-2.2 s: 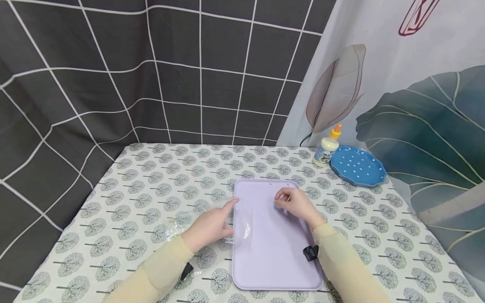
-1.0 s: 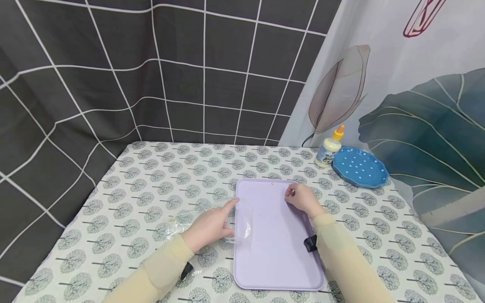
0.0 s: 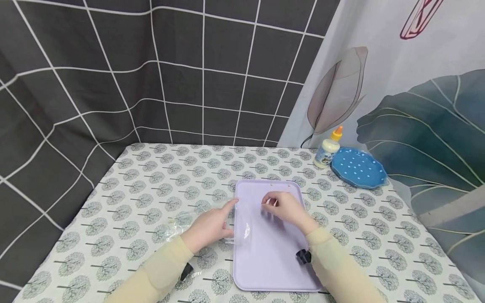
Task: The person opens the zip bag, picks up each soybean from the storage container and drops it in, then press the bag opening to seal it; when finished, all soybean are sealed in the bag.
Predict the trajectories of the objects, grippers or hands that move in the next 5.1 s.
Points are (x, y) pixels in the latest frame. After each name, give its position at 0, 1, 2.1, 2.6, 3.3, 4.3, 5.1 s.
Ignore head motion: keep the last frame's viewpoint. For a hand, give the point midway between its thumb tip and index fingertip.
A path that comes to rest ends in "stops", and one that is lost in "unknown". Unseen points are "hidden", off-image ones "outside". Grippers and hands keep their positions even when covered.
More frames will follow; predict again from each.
soybean: (263, 205) (253, 213) hidden hidden hidden hidden hidden
soybean: (288, 186) (288, 186) hidden hidden hidden (271, 193) (247, 205)
right hand: (265, 207) (256, 214) (284, 194) (293, 185) (294, 188) (274, 194) (250, 208)

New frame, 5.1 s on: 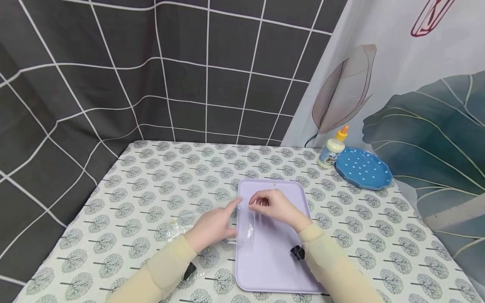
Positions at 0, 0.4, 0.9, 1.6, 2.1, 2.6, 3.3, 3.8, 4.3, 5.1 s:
clear plastic zip bag: (210, 238) (210, 238) (210, 238) (208, 239) (209, 239) (208, 239) (209, 238) (208, 237) (212, 229) (222, 219)
soybean: (274, 184) (274, 184) (274, 184) hidden hidden (273, 184) (247, 209) hidden hidden hidden
left hand: (242, 216) (242, 216) (242, 216) (241, 216) (241, 215) (240, 214) (240, 214) (233, 203) (227, 195) (226, 202)
right hand: (253, 208) (268, 196) (280, 188) (281, 184) (281, 186) (276, 186) (250, 211) (249, 212) (252, 218) (272, 198)

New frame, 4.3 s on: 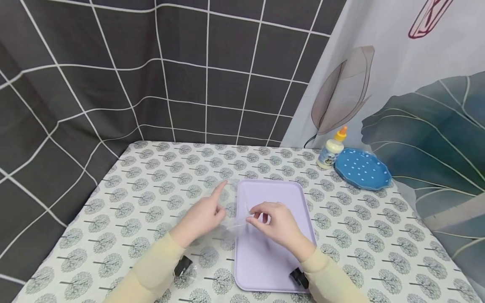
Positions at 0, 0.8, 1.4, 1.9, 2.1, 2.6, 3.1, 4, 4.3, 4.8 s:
clear plastic zip bag: (211, 229) (221, 219) (229, 223) (234, 240) (235, 242) (237, 253) (239, 260) (245, 283) (249, 284) (254, 280)
left hand: (227, 195) (225, 201) (230, 198) (246, 209) (244, 213) (247, 221) (246, 228) (244, 257) (239, 263) (234, 264)
right hand: (251, 217) (270, 197) (270, 199) (255, 212) (252, 213) (252, 221) (253, 231) (271, 263) (280, 268) (291, 268)

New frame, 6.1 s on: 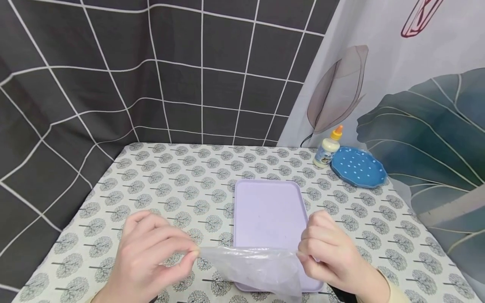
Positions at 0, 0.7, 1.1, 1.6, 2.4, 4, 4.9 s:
clear plastic zip bag: (252, 269) (247, 265) (245, 256) (241, 249) (246, 253) (187, 259) (197, 225)
left hand: (198, 254) (189, 251) (187, 253) (186, 254) (189, 253) (112, 225) (170, 175)
right hand: (306, 257) (305, 250) (298, 240) (295, 238) (295, 226) unknown

